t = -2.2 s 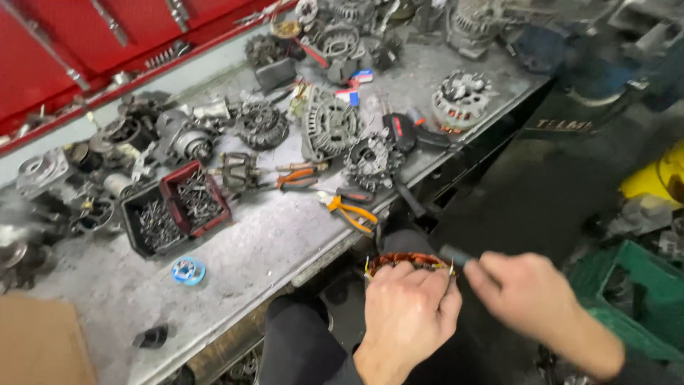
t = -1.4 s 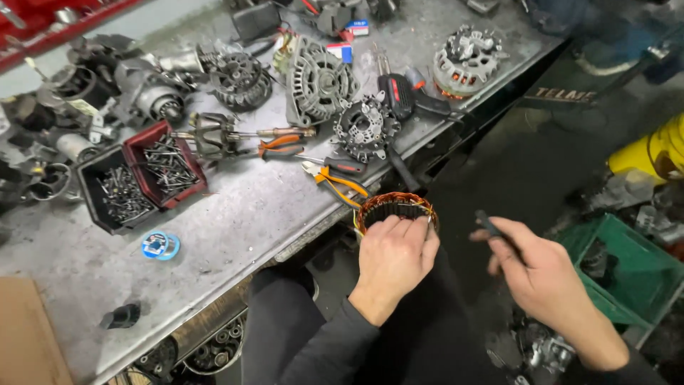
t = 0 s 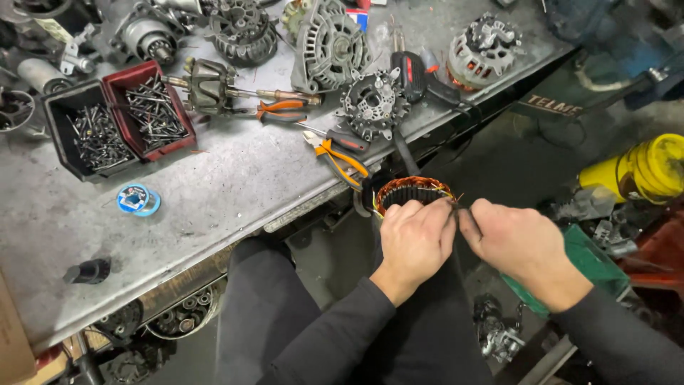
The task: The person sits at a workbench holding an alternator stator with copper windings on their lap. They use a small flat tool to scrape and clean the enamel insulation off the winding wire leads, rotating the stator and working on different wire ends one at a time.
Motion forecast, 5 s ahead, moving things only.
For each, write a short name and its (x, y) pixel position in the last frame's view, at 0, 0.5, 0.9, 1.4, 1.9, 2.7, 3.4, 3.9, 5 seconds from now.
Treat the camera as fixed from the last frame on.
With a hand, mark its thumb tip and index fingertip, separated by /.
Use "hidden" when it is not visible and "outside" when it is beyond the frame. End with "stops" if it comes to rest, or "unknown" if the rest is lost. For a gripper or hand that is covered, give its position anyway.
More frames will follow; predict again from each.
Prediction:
small flat gray scraper blade: (463, 210) (465, 202) (462, 206) (459, 211) (464, 206) (476, 184) (467, 187) (464, 195) (503, 221)
left hand: (455, 214)/(452, 200) (453, 210)/(451, 201) (456, 213)/(453, 202) (448, 214)/(449, 202) (447, 217)/(447, 206) (447, 216)/(446, 207) (449, 221)/(449, 213) (446, 222)/(444, 215) (450, 211)/(449, 199)
right hand: (475, 197)/(501, 209) (468, 198)/(498, 212) (469, 199)/(497, 214) (463, 207)/(490, 221) (471, 206)/(496, 220) (464, 199)/(486, 212) (464, 201)/(490, 213) (458, 210)/(482, 220) (489, 215)/(494, 220)

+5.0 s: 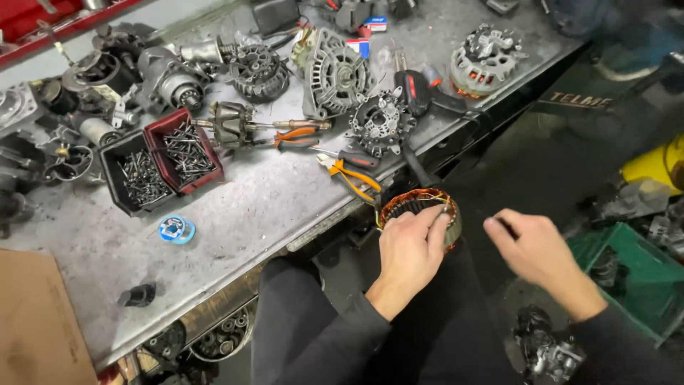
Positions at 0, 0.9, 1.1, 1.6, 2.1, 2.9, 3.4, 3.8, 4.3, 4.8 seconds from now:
stator with copper windings: (420, 220) (390, 215) (397, 218) (417, 322) (428, 325) (416, 324) (423, 325) (411, 302) (419, 298) (417, 300)
small flat gray scraper blade: (506, 226) (472, 257) (497, 271) (482, 291) (467, 312) (505, 294) (492, 255) (468, 240) (456, 228) (475, 233)
left hand: (445, 218)/(443, 207) (421, 208)/(398, 202) (420, 218)/(397, 209) (443, 314)/(447, 297) (446, 284)/(444, 267) (440, 304)/(450, 284) (448, 286)/(452, 266) (422, 258)/(430, 248) (428, 252)/(426, 246) (431, 254)/(429, 249)
right hand: (490, 221)/(498, 226) (460, 255)/(457, 257) (476, 273)/(478, 267) (453, 350)/(461, 316) (454, 320)/(458, 287) (470, 289)/(464, 272) (471, 254)/(467, 248) (444, 241)/(444, 237) (450, 236)/(452, 227) (479, 238)/(468, 239)

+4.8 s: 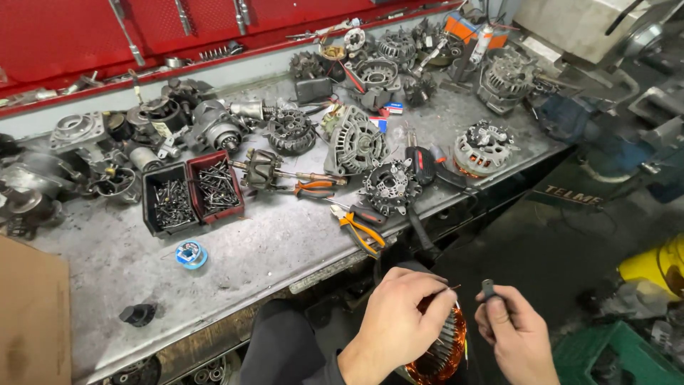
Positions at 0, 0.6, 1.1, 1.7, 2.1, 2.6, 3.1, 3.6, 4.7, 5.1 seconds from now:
stator with copper windings: (434, 340) (456, 343) (461, 345) (461, 344) (461, 345) (463, 346) (462, 347) stops
small flat gray scraper blade: (489, 294) (488, 326) (486, 338) (486, 339) (487, 340) (488, 340) (490, 343) stops
left hand: (450, 296)/(448, 293) (477, 331)/(473, 320) (481, 332)/(473, 319) (480, 334)/(475, 321) (482, 336)/(476, 321) (483, 336)/(477, 322) (491, 337)/(480, 324) stops
right hand: (493, 299)/(482, 299) (471, 328)/(474, 314) (467, 335)/(472, 323) (469, 334)/(471, 325) (470, 335)/(472, 326) (470, 335)/(473, 325) (471, 335)/(473, 326) (470, 335)/(473, 326) (472, 336)/(475, 327) (476, 338)/(479, 328)

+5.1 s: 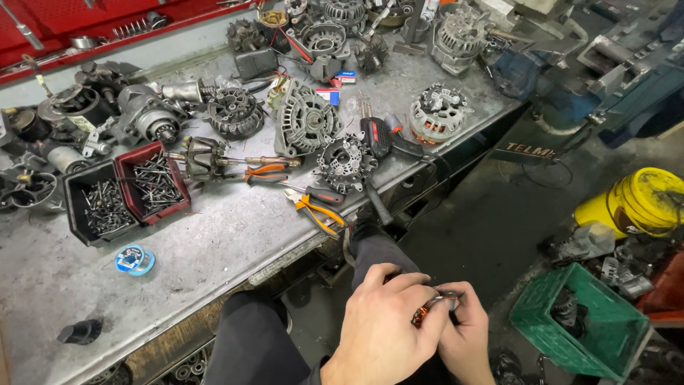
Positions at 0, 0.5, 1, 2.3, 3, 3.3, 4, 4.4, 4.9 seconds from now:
stator with copper windings: (420, 323) (424, 316) (422, 311) (400, 336) (402, 341) (400, 343) (401, 317) (409, 309) (425, 288)
small flat gray scraper blade: (453, 305) (487, 294) (487, 278) (476, 283) (443, 303) (455, 296) (422, 354) (443, 364) (488, 313)
left hand: (441, 308)/(436, 295) (443, 299)/(437, 295) (438, 294)/(435, 291) (428, 303)/(430, 292) (433, 309)/(426, 298) (425, 304)/(424, 294) (393, 263)/(393, 260) (399, 264)/(401, 252) (423, 240)/(422, 229)
right hand: (436, 303)/(439, 293) (465, 288)/(462, 281) (467, 275)/(459, 274) (474, 298)/(457, 295) (445, 312)/(434, 315) (453, 312)/(443, 321) (384, 367)/(425, 340) (400, 340)/(449, 336) (464, 311)/(479, 301)

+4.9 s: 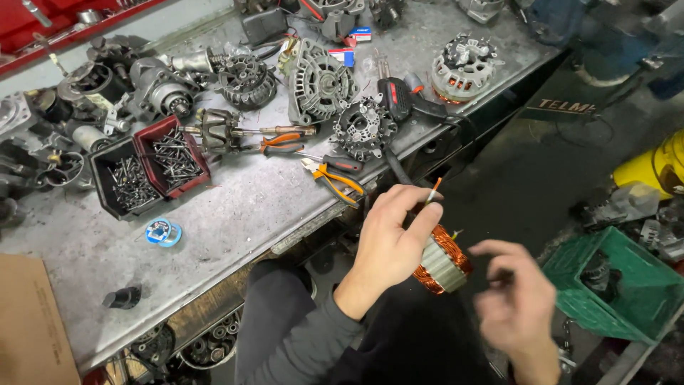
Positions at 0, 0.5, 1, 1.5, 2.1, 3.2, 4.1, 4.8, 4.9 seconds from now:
stator with copper windings: (436, 258) (441, 269) (445, 271) (461, 271) (463, 269) (467, 273) (437, 262) (419, 260) (419, 261)
small flat gray scraper blade: (502, 283) (484, 214) (479, 208) (476, 218) (489, 202) (494, 208) (499, 260) (454, 223) (434, 221)
left hand: (435, 209)/(435, 197) (456, 220)/(456, 210) (454, 223)/(452, 217) (463, 220)/(460, 216) (463, 221)/(460, 217) (466, 226)/(463, 221) (424, 236)/(418, 239) (420, 224)/(418, 216) (419, 225)/(417, 219)
right hand: (477, 281)/(494, 271) (486, 224)/(486, 208) (477, 215)/(505, 234) (486, 212)/(515, 232) (488, 210)/(522, 232) (491, 218)/(521, 237) (433, 284)/(475, 258) (459, 233)/(461, 223) (448, 224)/(459, 223)

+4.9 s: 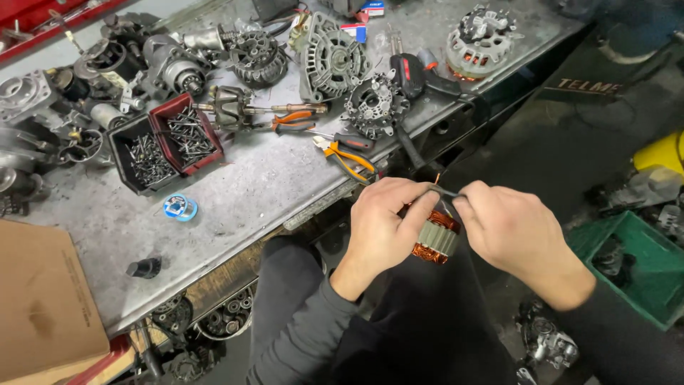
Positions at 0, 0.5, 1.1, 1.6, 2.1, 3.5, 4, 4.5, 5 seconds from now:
stator with copper windings: (432, 232) (434, 240) (436, 241) (448, 238) (419, 243) (408, 231) (411, 229) (418, 237) (412, 240)
small flat gray scraper blade: (448, 194) (448, 202) (472, 177) (472, 208) (481, 226) (421, 192) (421, 185) (438, 173) (431, 185)
left hand: (431, 196)/(430, 190) (437, 208)/(434, 204) (437, 209)/(434, 206) (459, 216)/(455, 213) (472, 234)/(466, 220) (396, 198)/(398, 189) (398, 201)/(399, 192) (410, 208)/(411, 198) (410, 209)/(410, 201)
right hand: (462, 196)/(474, 195) (461, 188)/(496, 204) (465, 196)/(504, 213) (474, 207)/(515, 224) (493, 221)/(533, 237) (430, 176)/(460, 187) (428, 185)/(462, 193) (434, 193)/(469, 204) (431, 200)/(463, 208)

